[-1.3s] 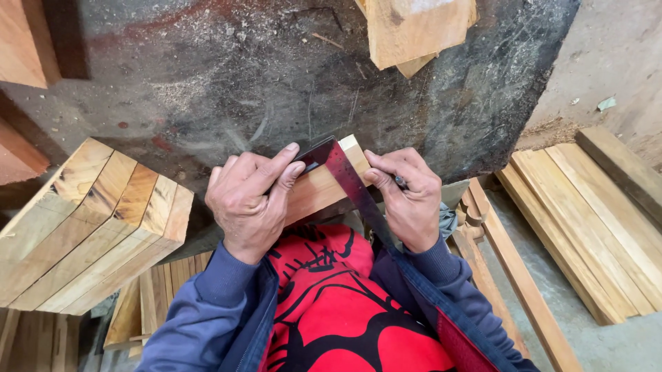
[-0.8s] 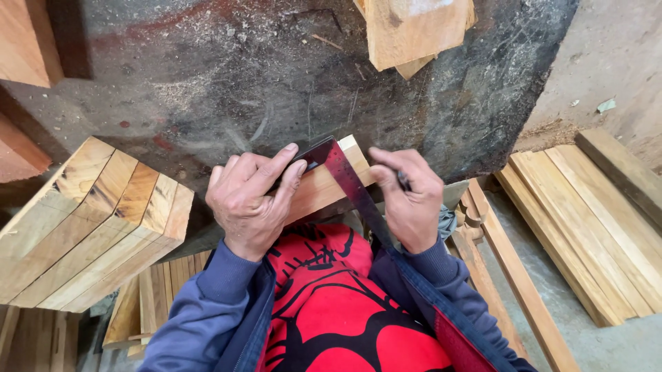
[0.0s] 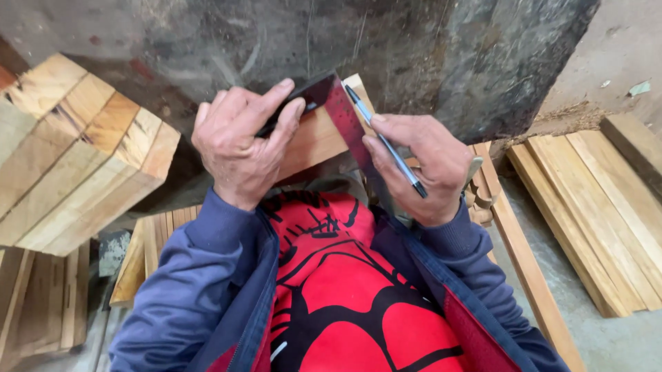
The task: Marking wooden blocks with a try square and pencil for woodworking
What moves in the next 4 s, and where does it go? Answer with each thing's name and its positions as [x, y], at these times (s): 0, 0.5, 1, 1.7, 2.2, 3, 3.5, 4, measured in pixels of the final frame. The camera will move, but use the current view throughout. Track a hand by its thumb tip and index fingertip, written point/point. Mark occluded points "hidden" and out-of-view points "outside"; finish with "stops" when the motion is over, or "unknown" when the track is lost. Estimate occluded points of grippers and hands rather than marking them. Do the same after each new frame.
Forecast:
pale rectangular wooden block: [308, 136] [312, 138] [316, 138] [312, 143] [296, 179] hidden hidden hidden
black-handled metal try square: [337, 101] [337, 102] [338, 103] [335, 99] [349, 60] stops
silver and black pen: [386, 142] [396, 165] [409, 180] [380, 173] [432, 174] hidden hidden hidden
left hand: [300, 99]/[290, 85] [300, 101]/[290, 85] [299, 99]/[290, 84] [292, 104]/[282, 90] [303, 225]/[242, 189] [258, 323]/[263, 226] [222, 240]/[219, 180] [159, 235]/[73, 239]
right hand: [366, 136]/[374, 124] [382, 157]/[380, 147] [391, 171]/[392, 166] [371, 170]/[377, 175] [440, 151]/[440, 121] unknown

